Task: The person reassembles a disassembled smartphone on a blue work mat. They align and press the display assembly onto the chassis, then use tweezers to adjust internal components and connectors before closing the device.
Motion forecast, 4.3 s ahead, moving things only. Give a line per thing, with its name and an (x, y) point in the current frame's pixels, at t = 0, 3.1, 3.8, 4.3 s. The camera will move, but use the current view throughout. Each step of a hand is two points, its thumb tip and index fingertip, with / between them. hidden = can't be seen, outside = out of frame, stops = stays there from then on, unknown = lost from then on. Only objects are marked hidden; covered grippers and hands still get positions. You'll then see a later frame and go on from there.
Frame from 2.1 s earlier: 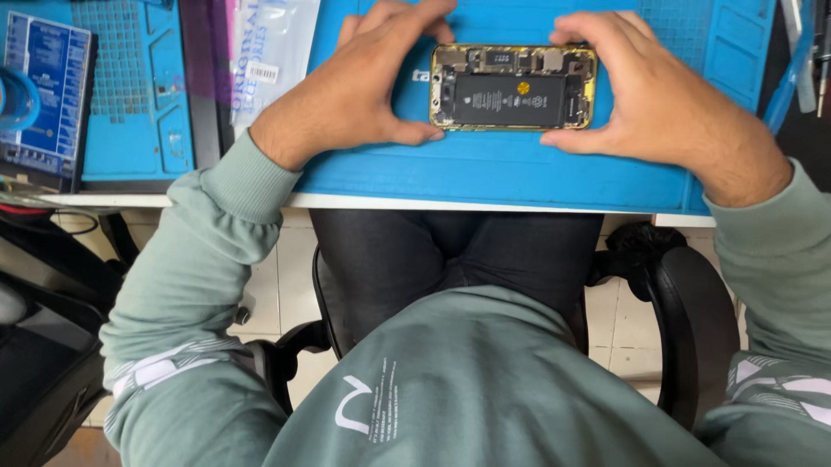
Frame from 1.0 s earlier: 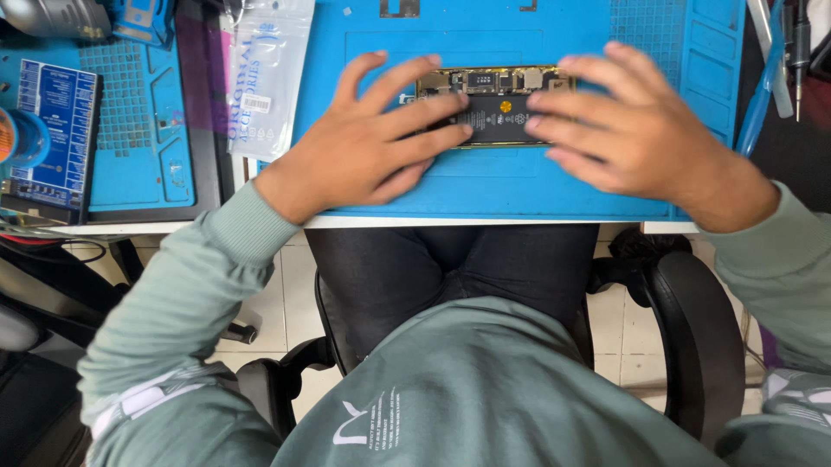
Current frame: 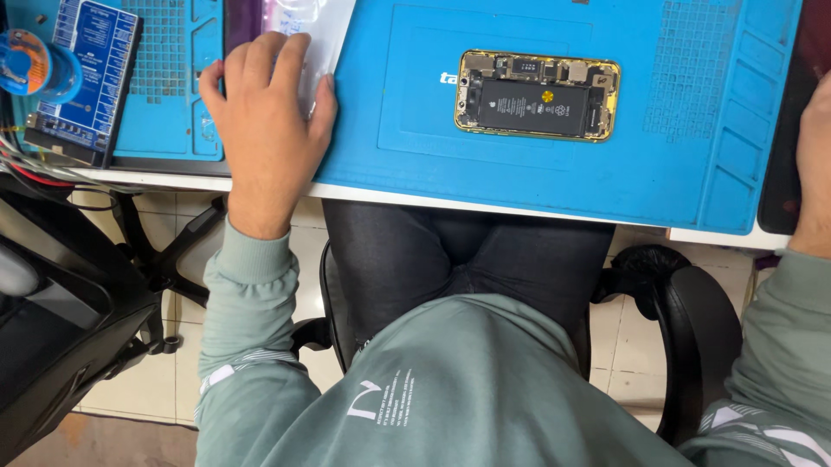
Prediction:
left hand: (323, 85)/(302, 44) outside outside outside

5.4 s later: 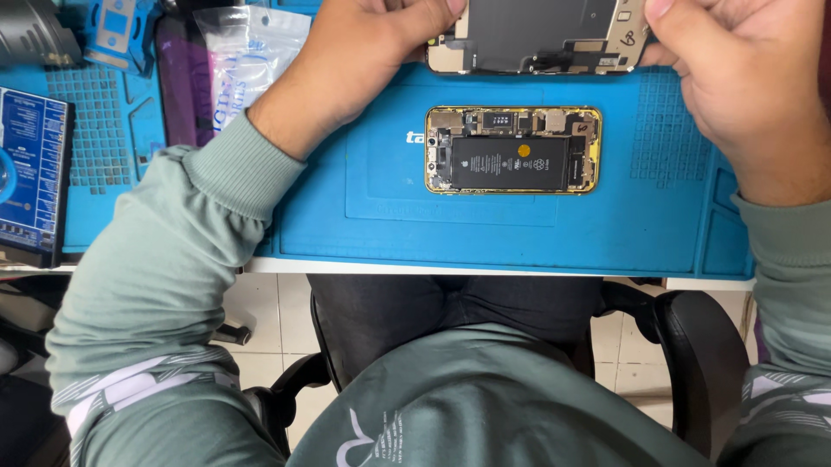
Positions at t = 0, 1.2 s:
black phone display assembly: (540, 25) (525, 60)
left hand: (453, 5)/(451, 24) (455, 46)/(453, 46)
right hand: (668, 9)/(647, 14) (564, 125)/(545, 119)

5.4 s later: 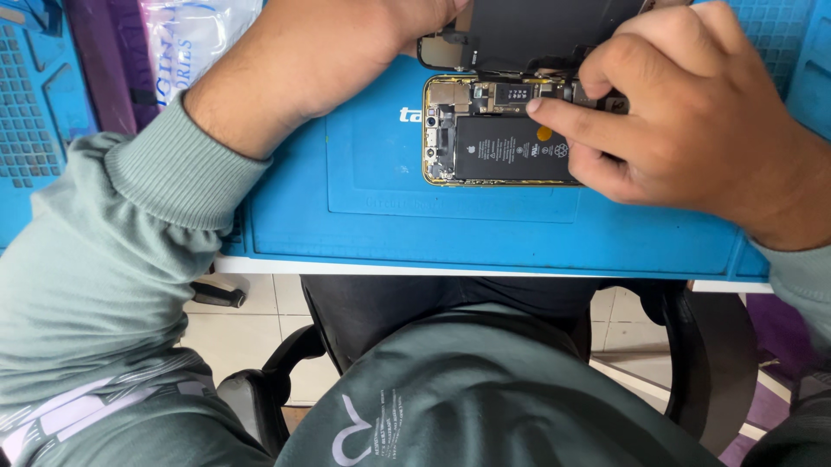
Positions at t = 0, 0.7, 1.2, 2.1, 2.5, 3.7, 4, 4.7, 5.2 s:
black phone display assembly: (539, 25) (554, 8) (559, 10) (565, 17) (568, 22) (563, 20) (560, 16) stops
left hand: outside/(445, 14) outside outside (469, 16)/(471, 21) (472, 21)/(464, 26) (470, 18)/(472, 17) (469, 13)/(470, 11) (465, 15)/(469, 11) (469, 8)/outside
right hand: (578, 118)/(547, 111) (588, 92)/(563, 83) (585, 98)/(554, 84) (575, 108)/(552, 91) (563, 115)/(551, 91) (568, 124)/(546, 91) (578, 120)/(552, 100) (537, 180)/(548, 97) (533, 186)/(544, 106)

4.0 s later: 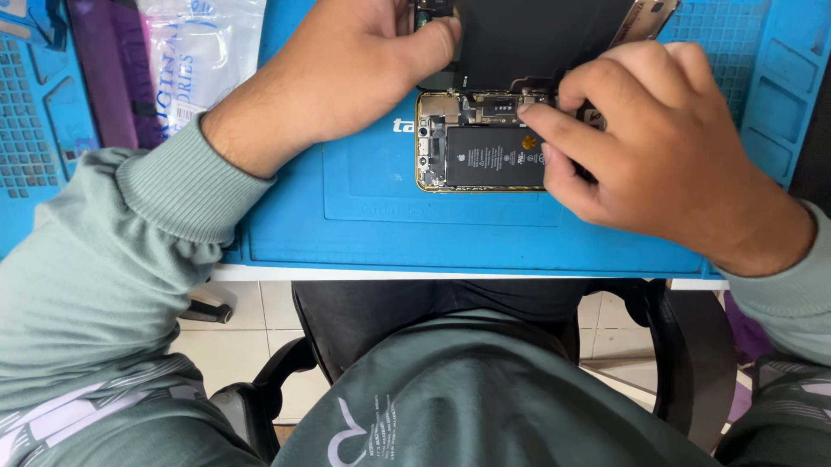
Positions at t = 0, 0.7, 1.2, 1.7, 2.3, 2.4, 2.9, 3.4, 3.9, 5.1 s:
left hand: (454, 34)/(455, 32) (451, 35)/(454, 32) (454, 29)/(470, 18) (456, 33)/(472, 9) (457, 31)/(468, 12) (460, 29)/(471, 9) (463, 29)/outside (475, 86)/(473, 11) (471, 121)/outside (456, 116)/outside
right hand: (558, 133)/(533, 114) (521, 189)/(529, 112) (518, 195)/(526, 120) (517, 193)/(528, 113) (517, 187)/(523, 107) (518, 187)/(525, 110) (515, 187)/(525, 122) (521, 119)/(520, 99) (517, 124)/(516, 117) (521, 135)/(512, 123)

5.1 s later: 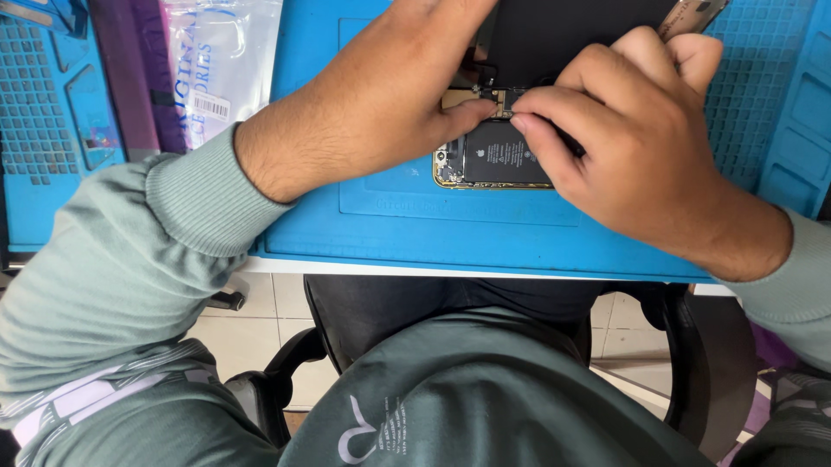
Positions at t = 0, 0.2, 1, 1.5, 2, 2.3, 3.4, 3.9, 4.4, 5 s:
left hand: (476, 109)/outside (476, 111)/outside (481, 114)/outside (482, 116)/outside (487, 116)/outside (488, 119)/outside (489, 120)/outside (492, 121)/outside (486, 111)/outside (489, 43)/outside
right hand: (543, 131)/(534, 118) (532, 128)/(534, 121) (537, 162)/(531, 124) (538, 165)/(535, 119) (542, 158)/(534, 115) (539, 160)/(530, 117) (550, 156)/(533, 122) (558, 147)/(532, 121) (570, 129)/(544, 116) (572, 127)/(541, 119)

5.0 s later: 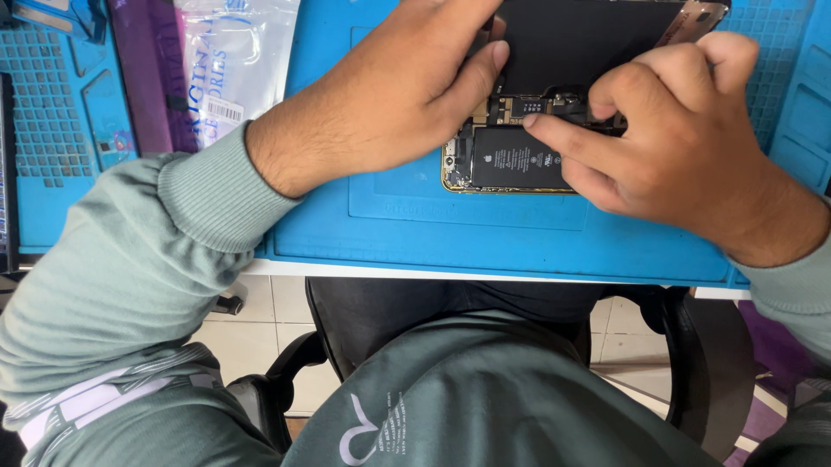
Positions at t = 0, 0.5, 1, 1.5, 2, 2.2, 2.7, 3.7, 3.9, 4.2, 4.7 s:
left hand: (491, 54)/outside (493, 34)/(522, 1) (491, 16)/outside (496, 8)/(522, 5) (487, 13)/(525, 4) (495, 11)/(525, 11) (492, 11)/(509, 22) (492, 10)/(525, 5) (494, 6)/(515, 16) (491, 5)/(512, 14) (486, 7)/(483, 34)
right hand: (570, 136)/(540, 127) (555, 167)/(541, 124) (554, 164)/(541, 122) (558, 160)/(549, 125) (563, 156)/(555, 125) (561, 157)/(556, 124) (557, 153)/(546, 124) (570, 150)/(555, 116) (597, 150)/(584, 107) (578, 157)/(568, 115) (571, 154)/(565, 112)

